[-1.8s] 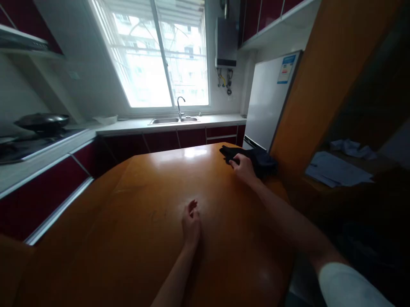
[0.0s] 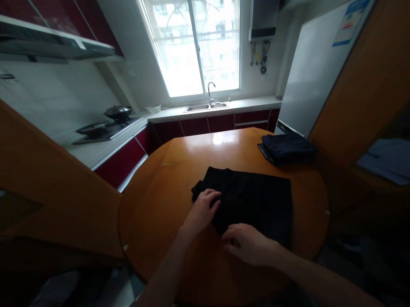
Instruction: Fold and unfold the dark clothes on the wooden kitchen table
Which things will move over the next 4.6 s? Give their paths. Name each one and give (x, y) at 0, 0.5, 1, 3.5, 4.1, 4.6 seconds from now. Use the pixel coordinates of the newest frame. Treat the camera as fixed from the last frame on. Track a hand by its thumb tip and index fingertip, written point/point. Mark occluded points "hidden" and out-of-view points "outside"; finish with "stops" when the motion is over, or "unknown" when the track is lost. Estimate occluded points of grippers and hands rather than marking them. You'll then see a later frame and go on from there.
black top with white-striped cuffs: (250, 201) (243, 209) (213, 199) (159, 171) (156, 173) (156, 178)
left hand: (218, 199)/(221, 194) (209, 207)/(214, 205) (203, 199)/(196, 189) (148, 191)/(150, 187) (159, 184)/(152, 181) (168, 193)/(166, 187)
right hand: (228, 243)/(222, 243) (239, 206)/(235, 206) (221, 204)/(218, 198) (229, 191)/(229, 195) stops

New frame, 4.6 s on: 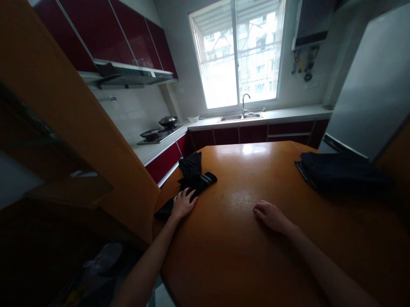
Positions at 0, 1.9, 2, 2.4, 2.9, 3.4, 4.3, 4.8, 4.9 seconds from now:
black top with white-striped cuffs: (188, 182) (203, 168) (206, 167) (183, 193) stops
navy blue garment: (340, 171) (340, 171) (340, 171) (340, 171) (340, 162) (250, 204) (230, 198) stops
left hand: (195, 197)/(194, 190) (198, 172)/(191, 168) (201, 170)/(195, 166) (234, 197)/(236, 191) (235, 196)/(237, 196) (231, 193)/(233, 185) (202, 182)/(199, 178) (229, 191)/(230, 189) (230, 191)/(228, 188)
right hand: (256, 210)/(255, 214) (256, 207)/(254, 207) (256, 207)/(253, 207) (298, 173)/(297, 170) (325, 169)/(322, 170) (261, 185)/(258, 186) (266, 200)/(264, 192) (257, 217)/(244, 206) (251, 233)/(237, 225)

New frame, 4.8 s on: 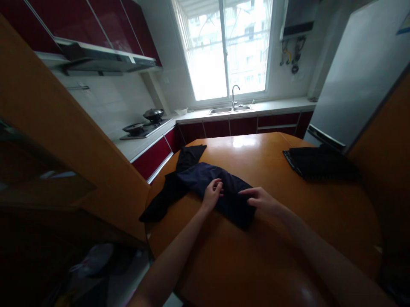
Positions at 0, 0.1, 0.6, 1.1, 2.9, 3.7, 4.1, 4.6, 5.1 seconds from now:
navy blue garment: (221, 189) (223, 191) (237, 211) (228, 198) hidden (178, 174) stops
left hand: (221, 183)/(222, 181) (222, 183)/(220, 180) (225, 193)/(229, 183) (198, 181)/(195, 173) unknown
right hand: (248, 204)/(237, 196) (244, 220)/(230, 213) (248, 195)/(244, 194) (264, 186)/(260, 182) (270, 176)/(267, 177) (258, 185)/(254, 186) (257, 187)/(253, 187) (261, 184)/(257, 184) (302, 167)/(306, 163)

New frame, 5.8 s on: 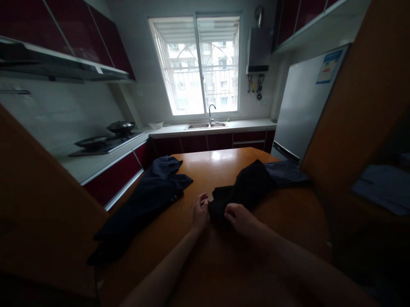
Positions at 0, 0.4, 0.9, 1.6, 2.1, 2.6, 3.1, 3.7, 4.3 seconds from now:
plain black garment: (242, 192) (227, 206) (231, 212) (245, 208) (240, 212) (236, 212) (168, 129) (156, 189) (156, 189)
left hand: (208, 201)/(208, 196) (205, 210)/(206, 204) (251, 265)/(253, 264) (192, 199)/(194, 201) (206, 207)/(203, 199) (194, 163)/(194, 164) (142, 106)/(148, 98) (150, 221)/(144, 212) (158, 205)/(153, 199)
right hand: (229, 210)/(229, 214) (231, 201)/(230, 205) (243, 200)/(243, 187) (277, 187)/(271, 181) (273, 191)/(269, 186) (271, 181)/(272, 173) (262, 184)/(257, 180) (249, 192)/(247, 191) (260, 184)/(260, 180)

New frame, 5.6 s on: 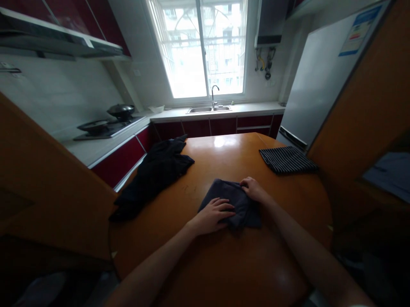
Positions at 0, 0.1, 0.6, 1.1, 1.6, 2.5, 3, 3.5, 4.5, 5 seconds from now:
grey garment with white piping: (232, 202) (233, 202) (223, 197) (230, 192) (235, 214) (233, 213) (236, 213) (230, 212) (238, 204) (197, 156)
left hand: (230, 228)/(238, 216) (226, 211)/(230, 207) (179, 184)/(174, 173) (201, 189)/(205, 187) (209, 194)/(213, 190) (207, 190)/(203, 194) (214, 196)/(214, 194) (189, 185)/(193, 187) (197, 201)/(194, 198) (153, 90)/(159, 92)
right hand: (243, 186)/(240, 186) (244, 184)/(242, 184) (252, 184)/(253, 184) (250, 183)/(247, 181) (230, 198)/(227, 196) (226, 198)/(222, 197) (220, 201)/(221, 203) (227, 203)/(225, 199) (255, 187)/(257, 190) (252, 176)/(253, 181)

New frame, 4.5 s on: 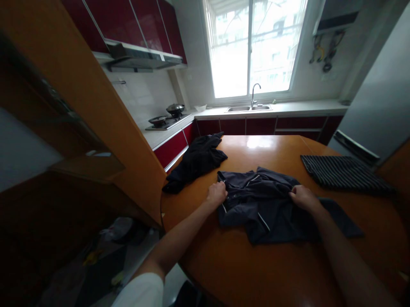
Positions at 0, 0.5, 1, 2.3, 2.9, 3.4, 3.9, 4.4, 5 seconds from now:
grey garment with white piping: (266, 205) (232, 150) (213, 137) (208, 156) stops
black and white striped garment: (343, 173) (343, 173) (343, 173) (296, 181) (304, 192) (306, 194) (314, 221) (283, 201) (275, 210)
left hand: (226, 192)/(224, 188) (203, 90)/(208, 92) (202, 141)/(202, 140) (241, 182)/(241, 176) (243, 185)/(246, 180) (241, 186)/(245, 187) (277, 197)/(284, 197) (227, 149)/(229, 144) (261, 211)/(275, 211)
right hand: (289, 193)/(291, 197) (286, 180)/(287, 187) (278, 185)/(277, 189) (259, 189)/(262, 190) (384, 180)/(386, 179) (313, 196)/(314, 193) (318, 223)/(323, 232) (328, 255)/(326, 260) (305, 221)/(297, 212)

